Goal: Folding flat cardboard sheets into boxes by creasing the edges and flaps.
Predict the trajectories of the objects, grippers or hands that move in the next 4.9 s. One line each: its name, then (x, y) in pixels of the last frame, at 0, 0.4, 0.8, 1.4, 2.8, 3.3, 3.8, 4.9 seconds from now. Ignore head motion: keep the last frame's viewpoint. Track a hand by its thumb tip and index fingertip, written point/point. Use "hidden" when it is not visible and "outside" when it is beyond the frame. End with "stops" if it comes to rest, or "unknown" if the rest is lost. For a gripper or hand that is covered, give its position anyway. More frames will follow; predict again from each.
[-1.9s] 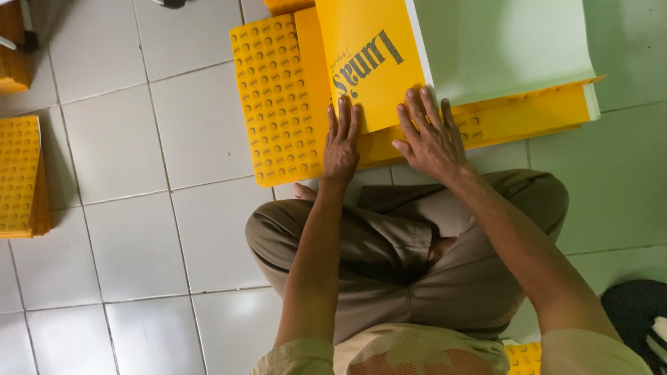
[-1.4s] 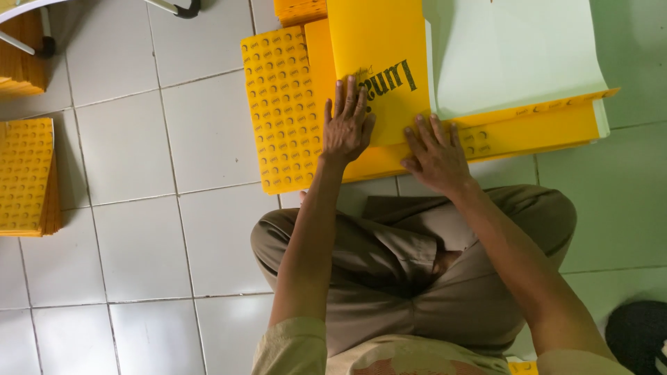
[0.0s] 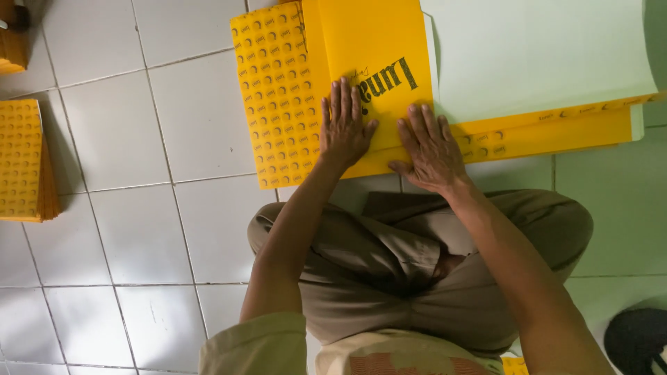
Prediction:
yellow Luna's cardboard box sheet: (453, 57) (465, 68) (463, 64) (453, 49) (450, 62) (467, 56) (470, 62) (472, 57)
left hand: (375, 118)/(353, 89) (378, 134)/(363, 101) (385, 146)/(361, 102) (379, 130)/(353, 96) (373, 133)/(358, 103) (384, 135)/(371, 107) (431, 133)/(415, 96) (526, 116)/(442, 96)
right hand: (389, 167)/(397, 119) (365, 174)/(382, 128) (415, 187)/(422, 129) (397, 189)/(401, 133) (372, 190)/(378, 142) (477, 145)/(510, 106) (553, 106)/(652, 87) (598, 97)/(626, 93)

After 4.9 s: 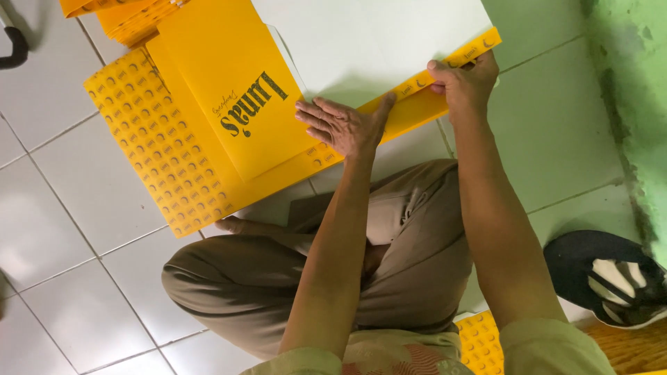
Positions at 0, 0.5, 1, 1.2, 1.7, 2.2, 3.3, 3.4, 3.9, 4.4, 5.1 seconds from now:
yellow Luna's cardboard box sheet: (318, 57) (313, 62) (300, 65) (294, 68) (287, 78) (281, 71) (284, 63) (277, 66) (279, 74) stops
left hand: (392, 95)/(313, 99) (396, 95)/(314, 101) (372, 122)/(329, 100) (348, 136)/(313, 100) (315, 150)/(322, 128) (330, 138)/(323, 117) (326, 140)/(315, 118) (325, 140)/(315, 118) (327, 139)/(320, 123) (315, 139)/(325, 125) (332, 143)/(320, 122)
right hand: (435, 64)/(456, 53) (428, 71)/(442, 62) (388, 97)/(397, 88) (383, 104)/(380, 110) (372, 116)/(350, 112) (352, 121)/(352, 87) (327, 25)/outside (342, 51)/(340, 7) (382, 136)/(389, 92) (331, 178)/(350, 126) (338, 163)/(363, 116)

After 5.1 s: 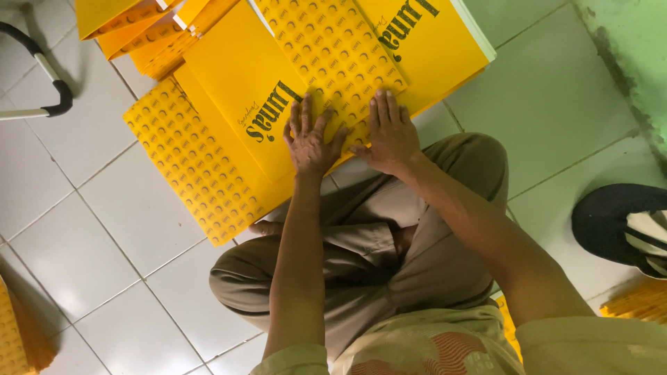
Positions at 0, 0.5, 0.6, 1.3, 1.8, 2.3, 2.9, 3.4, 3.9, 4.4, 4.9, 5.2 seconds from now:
yellow Luna's cardboard box sheet: (294, 71) (294, 71) (293, 68) (290, 67) (286, 62) (277, 69) (288, 62) (274, 83) (266, 70) (280, 56) (294, 89) (286, 88)
left hand: (345, 130)/(331, 111) (348, 128)/(332, 109) (347, 128)/(333, 108) (341, 128)/(332, 110) (337, 121)/(325, 102) (326, 127)/(318, 105) (283, 159)/(269, 144) (258, 161)/(262, 161) (268, 173)/(281, 157) (276, 174)/(270, 165) (279, 177)/(261, 165) (272, 179)/(266, 165)
right hand: (352, 148)/(371, 99) (353, 113)/(387, 79) (356, 110)/(392, 77) (357, 105)/(388, 67) (307, 32)/outside (338, 102)/(355, 53) (334, 113)/(371, 61) (316, 149)/(316, 134) (336, 146)/(333, 151) (359, 137)/(357, 134) (346, 131)/(347, 136) (336, 159)/(343, 166)

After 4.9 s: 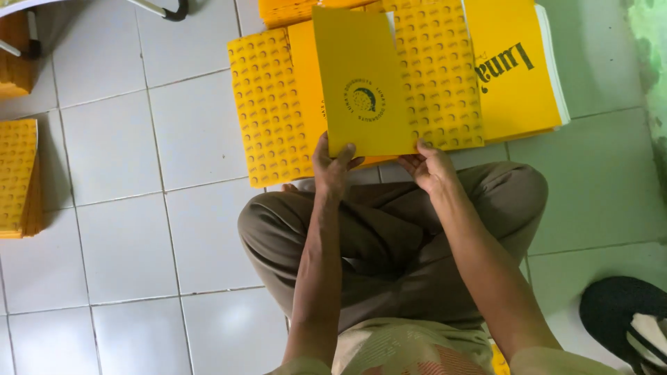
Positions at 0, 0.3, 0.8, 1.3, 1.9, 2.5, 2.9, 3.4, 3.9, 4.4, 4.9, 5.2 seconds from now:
yellow Luna's cardboard box sheet: (398, 78) (399, 72) (410, 83) (404, 90) outside outside outside outside outside outside outside outside
left hand: (353, 146)/(340, 130) (347, 145)/(343, 132) (344, 154)/(347, 159) (335, 160)/(333, 155) (293, 38)/(279, 19) outside outside outside outside outside (298, 6)/outside outside
right hand: (421, 136)/(417, 142) (413, 150)/(406, 164) (455, 143)/(478, 117) (470, 146)/(486, 130) (521, 3)/outside outside outside outside outside outside outside outside

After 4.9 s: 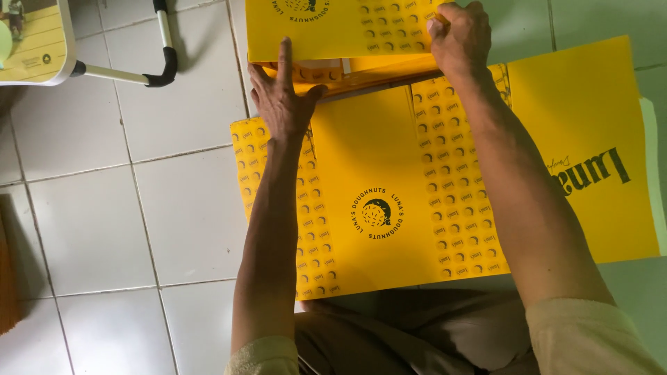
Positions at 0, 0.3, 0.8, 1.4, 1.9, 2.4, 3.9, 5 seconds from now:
yellow Luna's cardboard box sheet: (344, 23) (345, 26) (341, 29) (345, 23) outside outside (356, 4) (359, 5)
left hand: (322, 90)/(286, 40) (310, 74)/(285, 48) (302, 74)/(291, 65) (305, 80)/(295, 49) (301, 63)/(288, 45) (381, 60)/(373, 26) (265, 52)/(262, 67) (272, 44)/(287, 42)
right hand: (438, 19)/(438, 19) (434, 25)/(436, 24) (429, 22)/(435, 24) (423, 46)/(415, 17) (436, 95)/(446, 58) (466, 234)/(484, 203) (425, 36)/(441, 18) (433, 24)/outside

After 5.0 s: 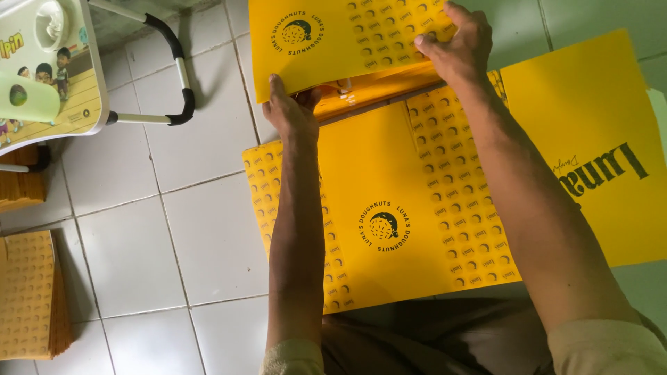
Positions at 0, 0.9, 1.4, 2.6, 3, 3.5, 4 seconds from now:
left hand: (271, 77)/(285, 74) (278, 54)/(298, 53) (308, 62)/(314, 60) (325, 112)/(301, 81) (322, 108)/(272, 91) (326, 109)/(280, 93) (319, 121)/(287, 90)
right hand: (426, 38)/(448, 5) (427, 31)/(444, 4) (424, 29)/(431, 12) (420, 52)/(420, 40) (415, 60)/(416, 50) (423, 79)/(425, 57) (437, 84)/(433, 58)

